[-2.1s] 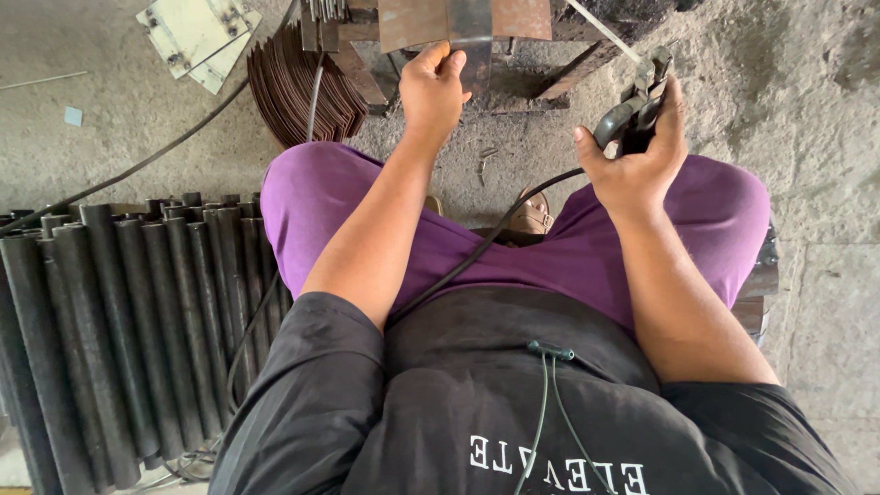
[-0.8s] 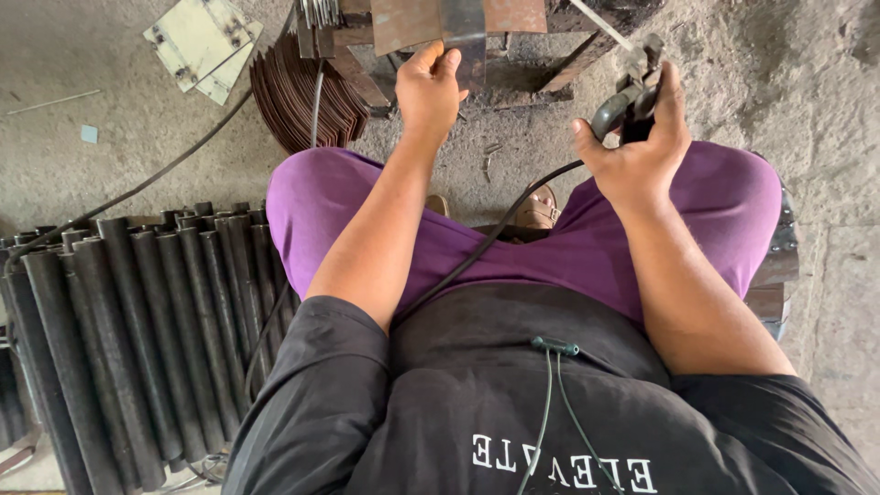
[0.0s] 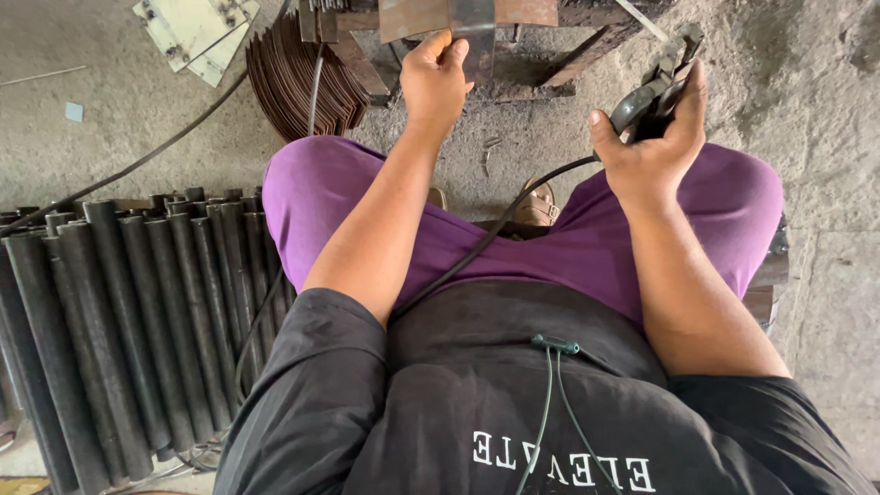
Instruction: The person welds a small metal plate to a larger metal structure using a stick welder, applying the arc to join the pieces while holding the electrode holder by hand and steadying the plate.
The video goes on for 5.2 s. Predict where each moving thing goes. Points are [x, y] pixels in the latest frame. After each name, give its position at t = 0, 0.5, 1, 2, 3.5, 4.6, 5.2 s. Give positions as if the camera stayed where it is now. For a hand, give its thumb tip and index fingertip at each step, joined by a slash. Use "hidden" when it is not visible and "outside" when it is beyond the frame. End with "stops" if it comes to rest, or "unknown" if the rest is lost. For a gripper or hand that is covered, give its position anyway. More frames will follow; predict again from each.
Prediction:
black electrode holder with welding rod: [660, 91] [633, 96] [648, 82] [641, 83] stops
right hand: [597, 117]/[691, 63] [585, 120]/[661, 66] [595, 112]/[677, 51] [584, 101]/[653, 49] [608, 94]/[647, 51] [604, 90]/[639, 56] [606, 86]/[645, 50]

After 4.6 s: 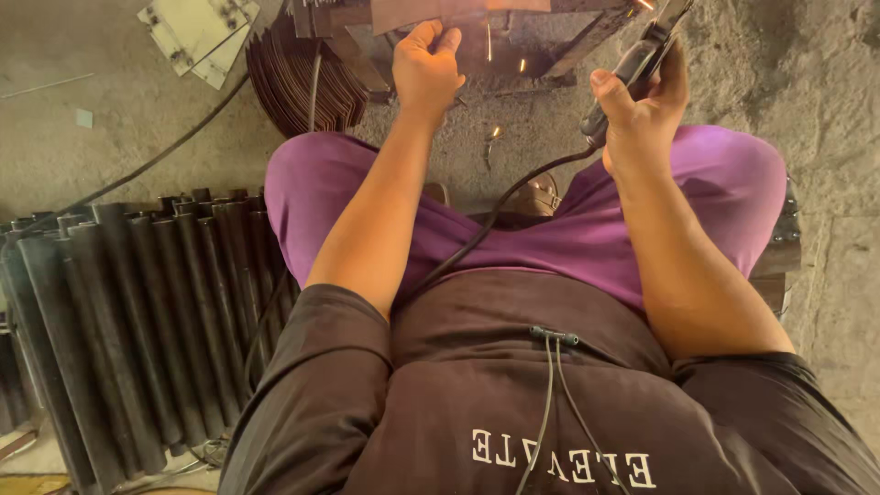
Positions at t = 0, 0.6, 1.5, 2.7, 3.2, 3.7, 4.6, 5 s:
black electrode holder with welding rod: [637, 66] [638, 64] [660, 67] [443, 184] [424, 165] [422, 159] stops
left hand: [456, 31]/[452, 25] [456, 31]/[446, 21] [454, 31]/[456, 34] [487, 61]/[478, 96] [496, 55]/[476, 100] [485, 43]/[501, 54] [490, 37]/[501, 64] [492, 36]/[501, 70]
right hand: [601, 75]/[636, 39] [603, 71]/[641, 33] [633, 59]/[683, 25] [446, 214]/[428, 166] [430, 191]/[409, 147] [433, 187]/[409, 142] [434, 186]/[414, 134] [434, 185]/[417, 130]

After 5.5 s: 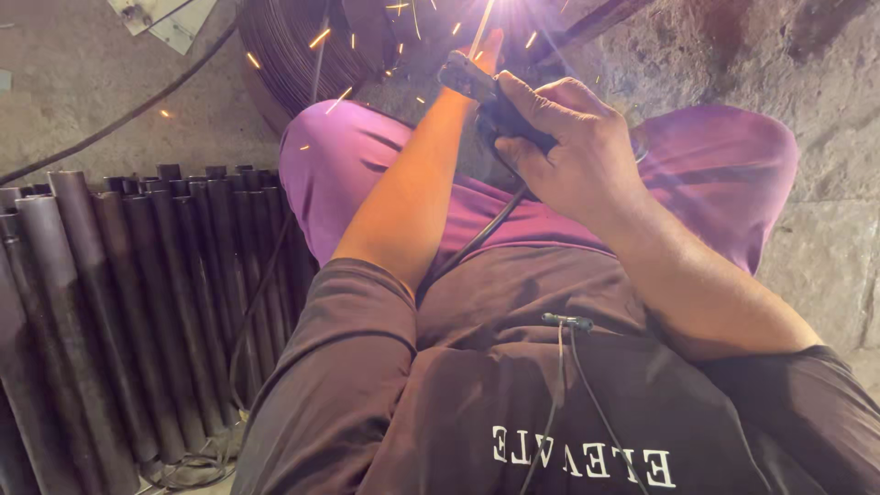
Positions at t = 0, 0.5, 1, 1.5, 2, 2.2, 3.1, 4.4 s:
black electrode holder with welding rod: [503, 113] [504, 112] [492, 94] [489, 61] [483, 51] [480, 53] [610, 3] [612, 1]
left hand: [505, 16]/[508, 53] [504, 49]/[507, 59] [530, 125]/[527, 104] [518, 103]/[513, 96] [523, 106]/[517, 98] [518, 99]/[508, 94] [523, 101]/[507, 89] [529, 96]/[506, 101]
right hand: [502, 148]/[502, 79] [506, 148]/[508, 79] [494, 124]/[492, 66] [491, 84]/[485, 20] [483, 79]/[476, 19] [483, 80]/[473, 20] outside outside

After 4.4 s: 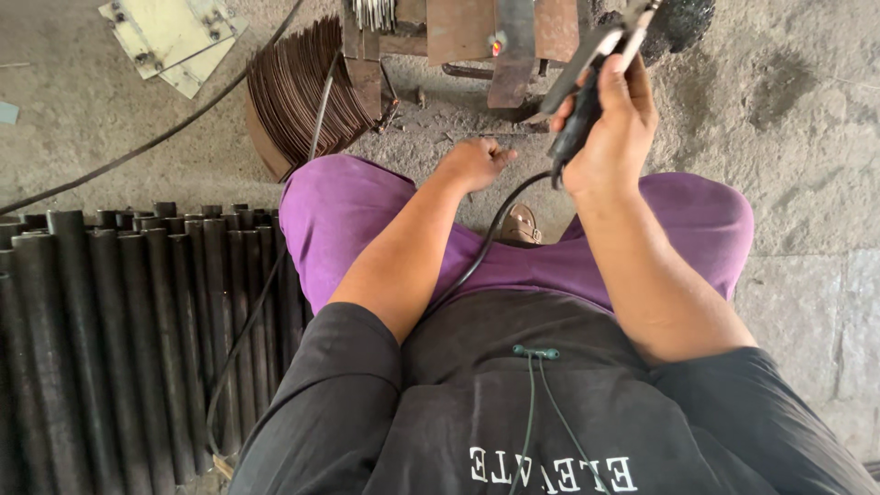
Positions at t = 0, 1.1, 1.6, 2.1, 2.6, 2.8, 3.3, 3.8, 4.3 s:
black electrode holder with welding rod: [591, 85] [483, 127] [554, 74] [530, 83] [731, 142] [738, 147] [732, 139] [723, 142] [746, 116]
short welding rod stub: [500, 151] hidden [495, 160] [493, 162] [476, 178] [478, 177] [437, 170] [427, 173] [428, 172]
left hand: [518, 154]/[496, 155] [518, 165]/[524, 152] [512, 169]/[495, 165] [514, 167]/[501, 160] [499, 174]/[484, 168] [487, 173]/[472, 169] [455, 176]/[438, 172] stops
right hand: [590, 69]/[593, 45] [475, 146]/[486, 90] [527, 92]/[577, 34] [534, 106]/[544, 85] [789, 104]/[752, 122] [777, 113]/[763, 124] [753, 117]/[751, 119] [752, 116]/[740, 120] [722, 110]/[751, 108]

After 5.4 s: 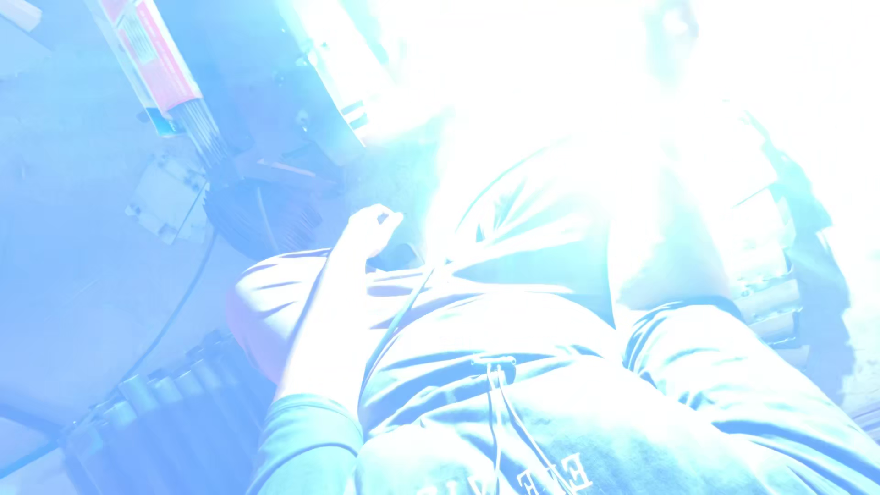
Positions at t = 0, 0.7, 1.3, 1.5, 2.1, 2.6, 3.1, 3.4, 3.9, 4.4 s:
black electrode holder with welding rod: hidden [631, 23] [648, 32] [654, 20] [615, 29] [611, 29] stops
right hand: [616, 18]/[630, 8] [602, 25]/[625, 9] [624, 18]/[646, 4] [625, 19]/[646, 8] [586, 35]/[606, 18] [582, 32]/[612, 24] [587, 31]/[614, 21] [582, 34]/[612, 27] [580, 30]/[609, 22] [581, 26]/[593, 18]

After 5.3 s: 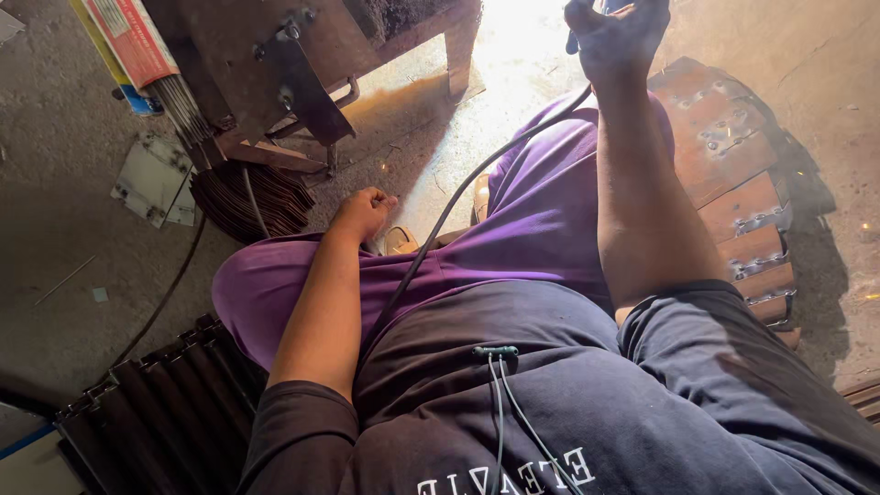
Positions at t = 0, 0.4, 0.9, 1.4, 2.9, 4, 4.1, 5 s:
black electrode holder with welding rod: [608, 10] [607, 9] [598, 11] [621, 5] [304, 147] stops
left hand: [396, 199]/[386, 201] [397, 199]/[386, 200] [398, 196]/[387, 196] [405, 193]/[395, 190] [434, 168]/[436, 144] [429, 164]/[435, 143] [427, 165]/[436, 145] [431, 170]/[440, 150]
right hand: [575, 1]/outside [582, 5]/[593, 0] outside outside [329, 172]/[294, 130] [322, 172]/[281, 133] stops

